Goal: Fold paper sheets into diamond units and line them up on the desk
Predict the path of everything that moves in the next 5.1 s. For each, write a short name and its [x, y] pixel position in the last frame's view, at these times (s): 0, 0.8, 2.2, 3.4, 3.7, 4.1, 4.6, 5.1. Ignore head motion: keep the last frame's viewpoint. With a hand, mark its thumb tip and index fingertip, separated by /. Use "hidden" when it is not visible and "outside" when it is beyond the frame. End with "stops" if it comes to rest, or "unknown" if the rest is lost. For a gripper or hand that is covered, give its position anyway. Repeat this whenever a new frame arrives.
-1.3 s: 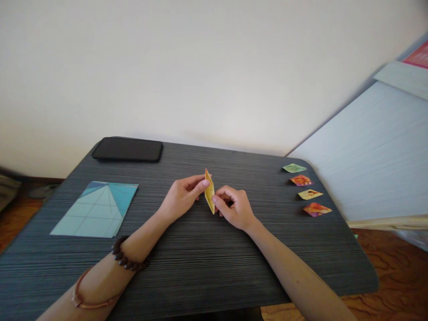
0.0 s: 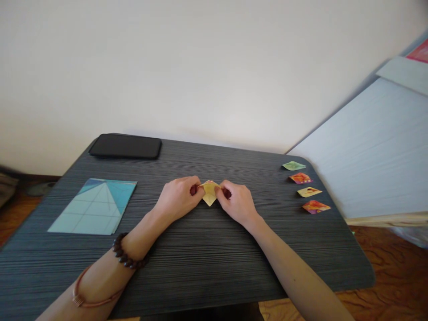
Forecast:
left hand: [200, 188]/[197, 192] [199, 190]/[212, 187] [205, 189]/[209, 183] [211, 188]/[212, 184] [211, 189]/[211, 186] [210, 189]/[211, 187] [209, 188]/[211, 187] [212, 189]/[208, 184]
right hand: [218, 189]/[221, 196] [223, 191]/[215, 188] [213, 194]/[212, 186] [216, 190]/[213, 185] [216, 191]/[213, 187] [216, 190]/[213, 188] [215, 190]/[213, 188] [218, 187]/[216, 186]

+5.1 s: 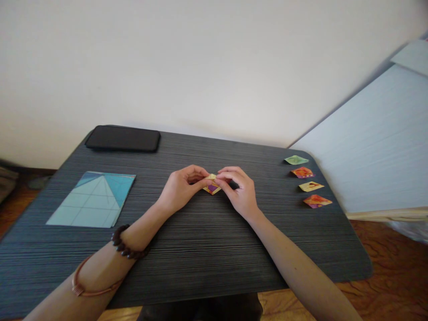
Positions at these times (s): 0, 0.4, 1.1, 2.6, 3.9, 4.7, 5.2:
left hand: [212, 182]/[208, 178] [211, 182]/[209, 180] [211, 180]/[208, 181] [209, 180]/[204, 179] [210, 179]/[213, 174] [211, 179]/[213, 175] [208, 174]/[211, 174]

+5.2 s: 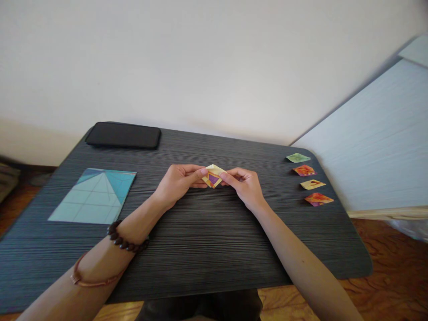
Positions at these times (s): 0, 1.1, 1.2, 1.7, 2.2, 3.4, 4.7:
yellow patterned folded paper: [213, 176] [215, 173] [215, 173] [216, 182] [216, 182] [213, 178] [215, 184]
left hand: [209, 171]/[212, 171] [208, 171]/[212, 169] [208, 171]/[212, 170] [212, 179]/[216, 180] [217, 186]/[215, 186] [213, 176]/[212, 179] [214, 179]/[213, 179]

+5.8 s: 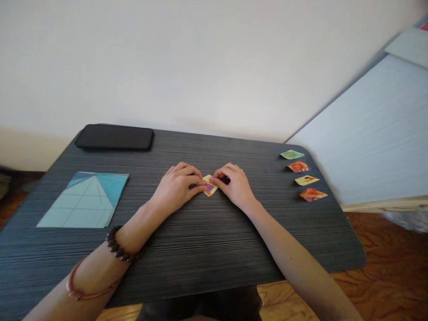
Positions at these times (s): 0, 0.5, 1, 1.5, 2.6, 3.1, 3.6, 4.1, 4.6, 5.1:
left hand: [207, 188]/[205, 186] [207, 188]/[206, 188] [206, 187]/[202, 187] [211, 190]/[211, 178] [210, 190]/[207, 186] [206, 188]/[207, 182] [203, 186]/[207, 182] [201, 182]/[203, 181] [201, 179]/[200, 179] [201, 178]/[197, 179]
right hand: [211, 180]/[215, 180] [214, 183]/[210, 178] [219, 183]/[219, 184] [217, 183]/[214, 181] [222, 186]/[213, 175] [224, 183]/[218, 176] [216, 185]/[212, 181] [217, 181]/[214, 181] stops

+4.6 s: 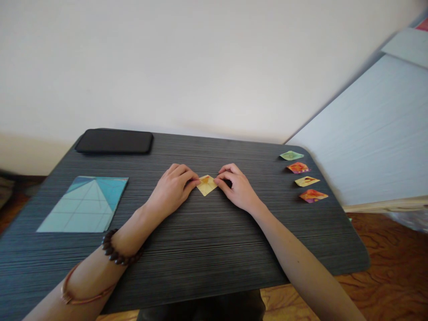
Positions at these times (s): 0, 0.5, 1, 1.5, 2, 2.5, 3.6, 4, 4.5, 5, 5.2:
left hand: [199, 181]/[199, 182] [199, 181]/[196, 181] [200, 181]/[194, 183] [200, 181]/[195, 180] [199, 180]/[199, 179] [199, 180]/[207, 175] [198, 185]/[207, 175] [201, 197]/[206, 179] [200, 184]/[199, 179] [198, 184]/[200, 180] [199, 184]/[200, 183]
right hand: [217, 180]/[216, 182] [215, 180]/[215, 183] [213, 181]/[216, 186] [214, 182]/[214, 179] [217, 186]/[205, 187] [223, 185]/[213, 189] [213, 190]/[208, 179] [214, 183]/[210, 182] [213, 182]/[217, 187] [211, 185]/[212, 181] [212, 185]/[214, 185]

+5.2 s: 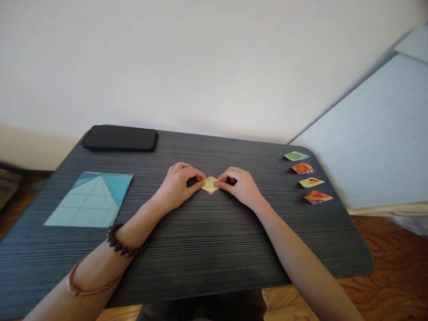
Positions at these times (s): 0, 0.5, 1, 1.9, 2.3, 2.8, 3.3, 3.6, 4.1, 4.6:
left hand: [203, 183]/[203, 181] [200, 184]/[206, 187] [199, 188]/[207, 189] [212, 191]/[203, 190] [212, 191]/[205, 183] [211, 180]/[211, 180] [206, 176]/[209, 177] [209, 180]/[209, 177] [211, 183]/[211, 184] [207, 178]/[213, 178]
right hand: [215, 183]/[218, 183] [224, 187]/[212, 187] [224, 188]/[212, 187] [219, 181]/[220, 179] [217, 186]/[217, 183] [217, 182]/[217, 179] [219, 179]/[216, 189] [219, 178]/[217, 187] [218, 180]/[218, 195] [223, 176]/[221, 195]

